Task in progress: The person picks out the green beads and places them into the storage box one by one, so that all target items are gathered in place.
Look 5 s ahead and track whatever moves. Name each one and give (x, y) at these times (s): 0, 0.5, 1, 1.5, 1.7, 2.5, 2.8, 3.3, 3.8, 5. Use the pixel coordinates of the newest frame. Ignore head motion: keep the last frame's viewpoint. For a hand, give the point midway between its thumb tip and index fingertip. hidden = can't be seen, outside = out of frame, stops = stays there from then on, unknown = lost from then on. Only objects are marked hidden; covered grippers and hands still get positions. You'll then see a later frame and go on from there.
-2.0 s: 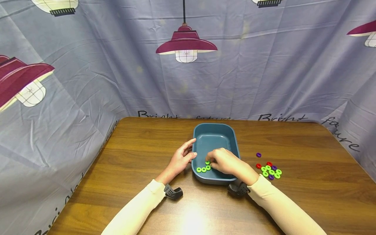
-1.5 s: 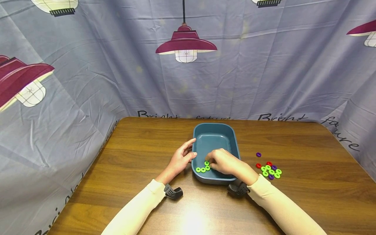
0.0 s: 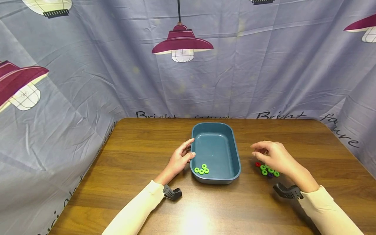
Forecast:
green ring bead: (278, 170) (278, 170) (277, 169) (277, 170) (278, 169) (269, 157) (254, 150) (225, 149) (213, 151) (206, 163)
right hand: (257, 152) (282, 164) (283, 171) (282, 172) (282, 171) (274, 159) (258, 152) (230, 150) (217, 153) (211, 164)

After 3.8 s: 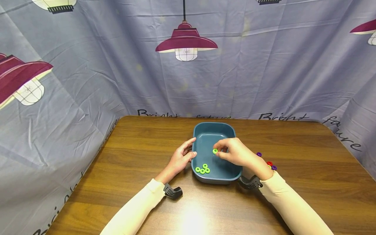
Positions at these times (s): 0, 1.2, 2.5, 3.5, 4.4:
green ring bead: (215, 151) (208, 163) stops
right hand: (219, 153) (213, 164) (211, 166) (234, 149) (280, 171)

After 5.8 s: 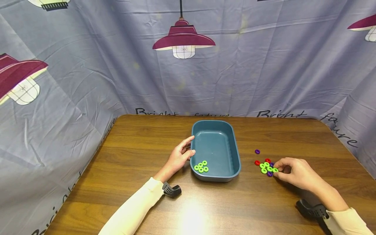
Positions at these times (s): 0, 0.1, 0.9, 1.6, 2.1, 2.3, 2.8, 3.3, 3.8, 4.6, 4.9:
green ring bead: (275, 170) (274, 168) (253, 152) (223, 150) (210, 155) (208, 157) (208, 160) (210, 164) stops
right hand: (280, 173) (279, 171) (257, 155) (227, 152) (214, 157) (212, 159) (213, 163) (215, 166) (214, 167) (212, 165) (215, 156)

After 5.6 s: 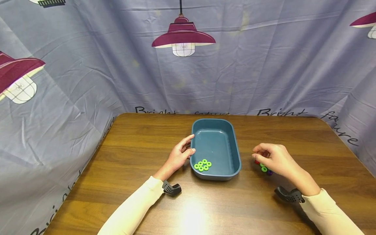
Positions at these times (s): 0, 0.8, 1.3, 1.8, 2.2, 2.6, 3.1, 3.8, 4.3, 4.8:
green ring bead: (270, 167) (270, 167) (269, 167) (270, 168) (271, 167) (266, 160) (245, 148) (215, 148) (210, 155) (208, 156)
right hand: (258, 156) (277, 168) (277, 168) (274, 171) (275, 169) (270, 162) (249, 150) (219, 151) (213, 157) (213, 158)

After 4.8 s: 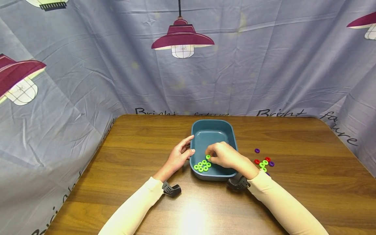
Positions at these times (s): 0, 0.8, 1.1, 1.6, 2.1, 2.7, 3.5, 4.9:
green ring bead: (265, 163) (265, 163) (265, 163) (265, 163) (265, 163) (265, 163) (265, 162) (254, 150)
right hand: (212, 159) (214, 161) (214, 161) (213, 155) (239, 145) (269, 161) (270, 164) (256, 151)

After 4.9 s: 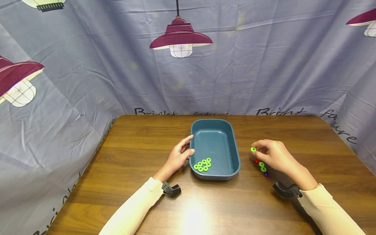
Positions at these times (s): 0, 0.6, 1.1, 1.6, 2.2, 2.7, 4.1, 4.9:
green ring bead: (253, 149) (229, 142) (215, 146) (210, 152) (211, 157) (211, 160) stops
right hand: (256, 151) (232, 143) (218, 147) (213, 154) (220, 159) (218, 163) (224, 147) (262, 159)

